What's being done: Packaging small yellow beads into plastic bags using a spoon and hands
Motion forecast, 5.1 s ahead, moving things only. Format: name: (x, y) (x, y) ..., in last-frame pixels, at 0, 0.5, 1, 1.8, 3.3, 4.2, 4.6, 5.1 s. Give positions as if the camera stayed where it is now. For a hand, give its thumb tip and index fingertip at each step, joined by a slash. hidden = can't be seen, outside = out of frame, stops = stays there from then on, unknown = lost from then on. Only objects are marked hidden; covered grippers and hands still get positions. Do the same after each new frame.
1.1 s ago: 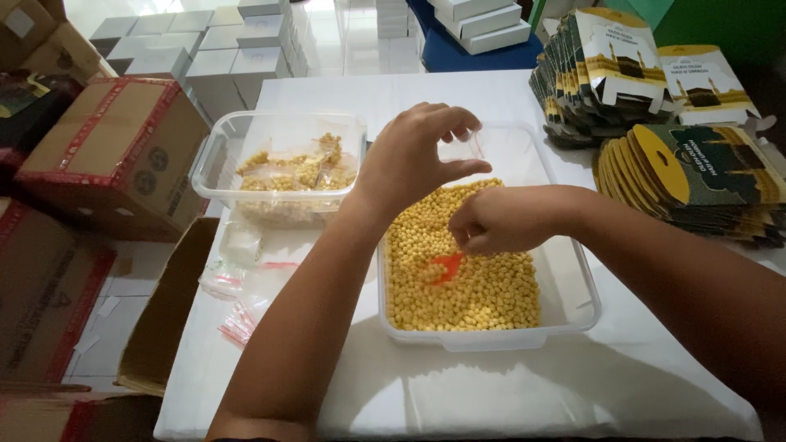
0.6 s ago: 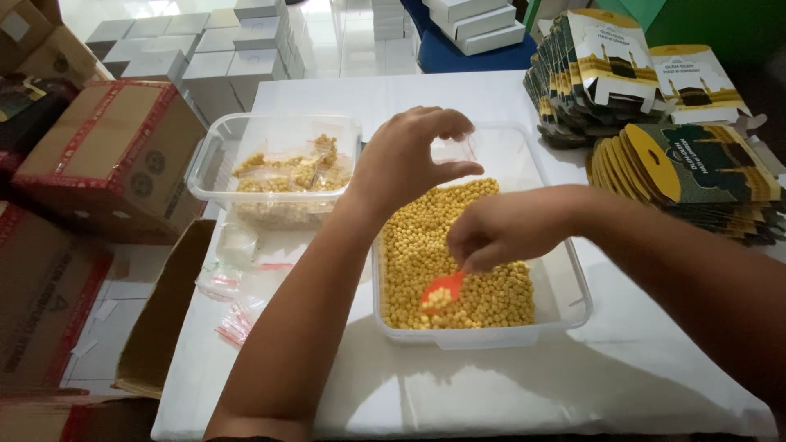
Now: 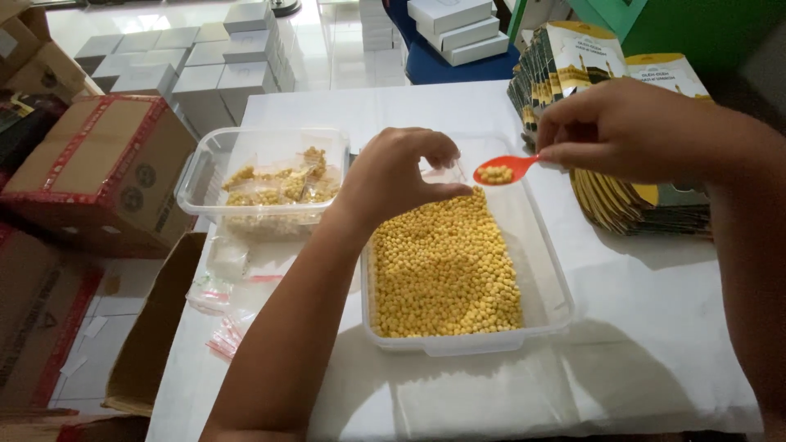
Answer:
red plastic spoon: (518, 165) (511, 162) (456, 261) (489, 228) (502, 131) (446, 274) (513, 178) (509, 149)
small clear zip bag: (445, 173) (447, 182) (430, 157) (438, 154) (443, 164) (424, 129) (449, 166) (447, 167)
left hand: (468, 195)/(452, 166) (471, 209)/(461, 176) (458, 156)/(438, 133) (465, 173)/(452, 140) (471, 182)/(453, 156) (452, 129)/(436, 110) (463, 183)/(454, 154) (472, 195)/(456, 157)
right hand: (543, 160)/(550, 164) (529, 151)/(543, 156) (480, 239)/(490, 242) (505, 225)/(520, 237) (556, 124)/(545, 134) (465, 259)/(457, 264) (535, 173)/(540, 183) (534, 144)/(546, 154)

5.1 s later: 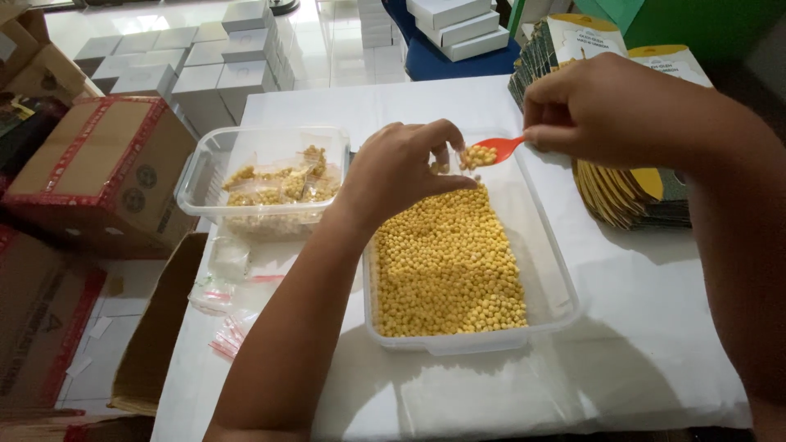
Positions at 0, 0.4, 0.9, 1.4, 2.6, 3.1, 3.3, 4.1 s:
red plastic spoon: (510, 145) (517, 143) (514, 145) (445, 255) stops
small clear zip bag: (447, 165) (448, 166) (444, 160) (434, 176) (445, 148) (449, 159) (440, 149) (227, 80)
left hand: (474, 192)/(457, 154) (476, 191)/(456, 153) (472, 182)/(454, 152) (462, 163)/(437, 150) (436, 121)/(435, 125) (443, 131)/(441, 135) (431, 119)/(431, 129) (246, 52)/(193, 36)
right hand: (535, 140)/(548, 149) (536, 137)/(550, 143) (538, 144)/(556, 147) (469, 191)/(476, 176) (460, 123)/(457, 125) (444, 130)/(453, 132) (460, 124)/(460, 128) (439, 160)/(448, 172)

